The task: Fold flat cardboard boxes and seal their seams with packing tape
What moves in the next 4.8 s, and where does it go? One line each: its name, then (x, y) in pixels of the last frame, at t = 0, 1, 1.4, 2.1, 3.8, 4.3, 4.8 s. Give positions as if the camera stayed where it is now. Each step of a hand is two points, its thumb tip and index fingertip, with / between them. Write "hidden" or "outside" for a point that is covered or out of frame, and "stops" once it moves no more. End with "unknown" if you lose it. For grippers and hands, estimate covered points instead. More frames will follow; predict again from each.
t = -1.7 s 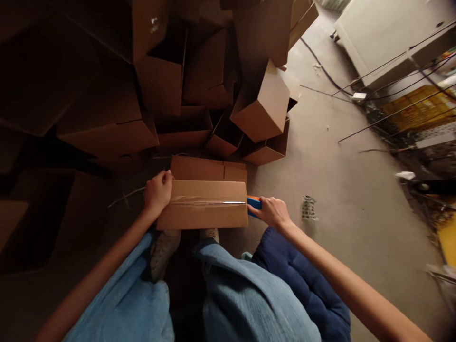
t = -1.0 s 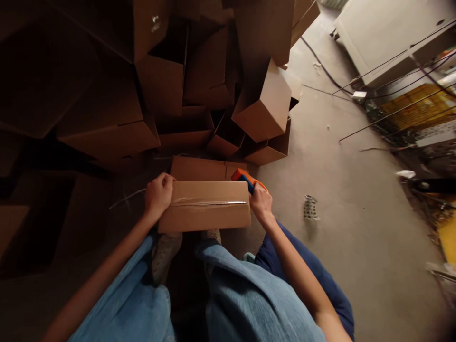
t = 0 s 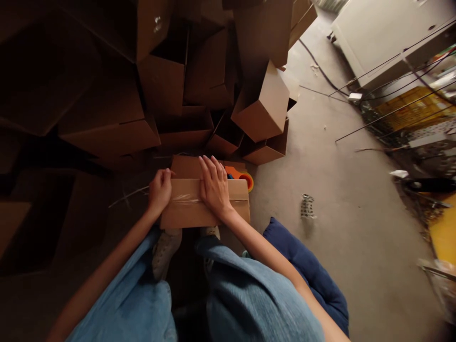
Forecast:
taped brown cardboard box: (204, 202) (206, 199) (206, 200) (207, 202) hidden (206, 196) (201, 188)
left hand: (167, 170)/(173, 176) (185, 196)/(169, 176) (179, 190)/(170, 176) (191, 198)/(171, 181) unknown
right hand: (204, 177)/(199, 156) (181, 172)/(182, 153) (218, 162)/(209, 145) (229, 196)/(234, 193) unknown

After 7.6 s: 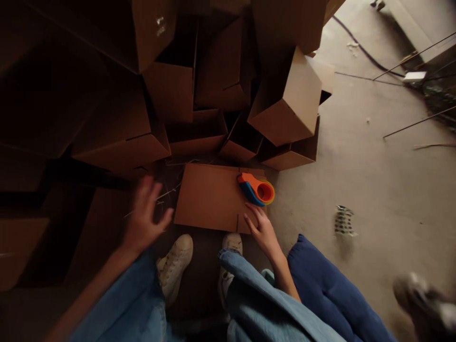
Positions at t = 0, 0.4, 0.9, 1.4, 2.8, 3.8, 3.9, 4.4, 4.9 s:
plain brown cardboard box: (219, 198) (219, 198) (220, 198) (220, 198) (209, 207) (208, 220) (207, 220) (205, 216) (205, 216)
left hand: (169, 213)/(165, 190) (192, 225)/(200, 204) (191, 224)/(200, 204) (189, 226)/(200, 204) (200, 248)/(195, 248) (208, 212)/(202, 190) (208, 210)/(201, 190) (207, 203)/(200, 186) (206, 203)/(200, 187)
right hand: (246, 214)/(244, 204) (253, 205)/(260, 192) (254, 209)/(253, 201) (261, 210)/(261, 203) (249, 206)/(253, 192) (206, 234)/(219, 188) (206, 232)/(219, 188) (206, 222)/(216, 186) (205, 221)/(212, 187)

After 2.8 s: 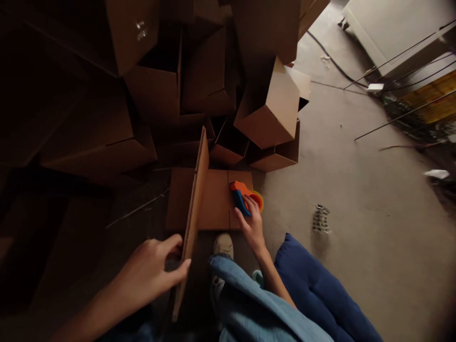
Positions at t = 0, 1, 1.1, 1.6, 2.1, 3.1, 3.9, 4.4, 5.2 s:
plain brown cardboard box: (194, 214) (193, 228) (192, 227) (191, 223) (190, 224) (191, 223) (184, 221) (177, 220) (184, 206)
left hand: (187, 256)/(182, 257) (195, 219)/(189, 195) (195, 217)/(188, 195) (193, 209)/(187, 191) (193, 209)/(187, 192) (190, 209)/(186, 194) (165, 211)/(165, 215) (153, 215)/(154, 219) (162, 212)/(111, 180)
right hand: (237, 209)/(241, 195) (193, 242)/(206, 193) (193, 239)/(207, 192) (193, 229)/(204, 191) (192, 228)/(199, 192) (197, 227)/(211, 186) (213, 213)/(215, 200) (212, 222)/(204, 214) (231, 206)/(225, 197)

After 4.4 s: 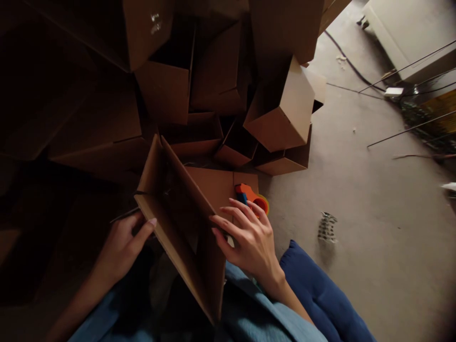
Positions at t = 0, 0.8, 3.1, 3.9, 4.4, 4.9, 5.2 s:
plain brown cardboard box: (185, 226) (194, 211) (209, 223) (215, 223) stops
left hand: (158, 216)/(159, 219) (168, 213)/(119, 178) (153, 231)/(155, 200) (163, 202)/(160, 195) (168, 201)/(165, 182) (187, 202)/(177, 183) (190, 201)/(186, 188)
right hand: (218, 226)/(210, 218) (239, 211)/(234, 202) unknown

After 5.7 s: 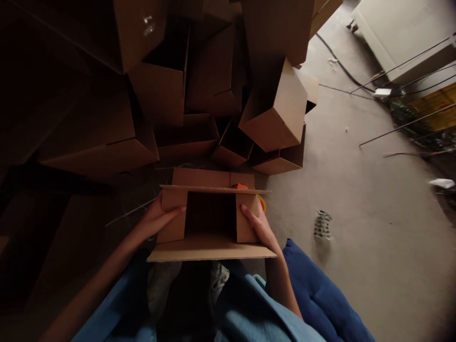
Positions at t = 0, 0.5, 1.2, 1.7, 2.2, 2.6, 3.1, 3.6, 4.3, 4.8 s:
left hand: (186, 203)/(180, 195) (179, 211)/(160, 188) (200, 259)/(189, 250) (203, 249)/(191, 250) (201, 221)/(193, 224) (199, 215)/(195, 214) (183, 212)/(180, 206) (179, 210)/(165, 191) (177, 212)/(165, 190) (176, 217)/(162, 189)
right hand: (242, 203)/(246, 194) (241, 204)/(247, 195) (242, 204)/(247, 195) (243, 201)/(246, 193) (268, 197)/(256, 193) (238, 216)/(230, 218) (209, 203)/(205, 201) (206, 210)/(214, 183) (210, 217)/(213, 194) (214, 219)/(204, 217)

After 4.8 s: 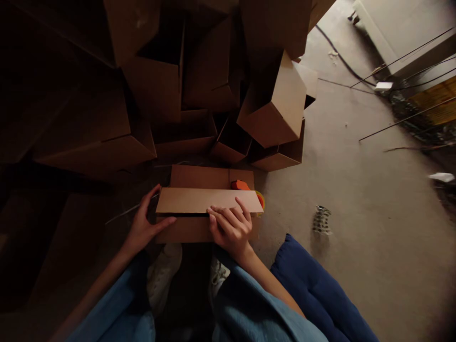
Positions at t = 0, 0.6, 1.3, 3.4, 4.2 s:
orange and blue tape dispenser: (246, 189) (246, 189) (246, 189) (246, 189) (253, 200)
left hand: (175, 213)/(160, 186) (173, 215)/(169, 203) stops
right hand: (212, 215)/(202, 213) (213, 219)/(205, 213) (213, 217)/(204, 213) (246, 210)/(239, 202) (279, 174)/(271, 193)

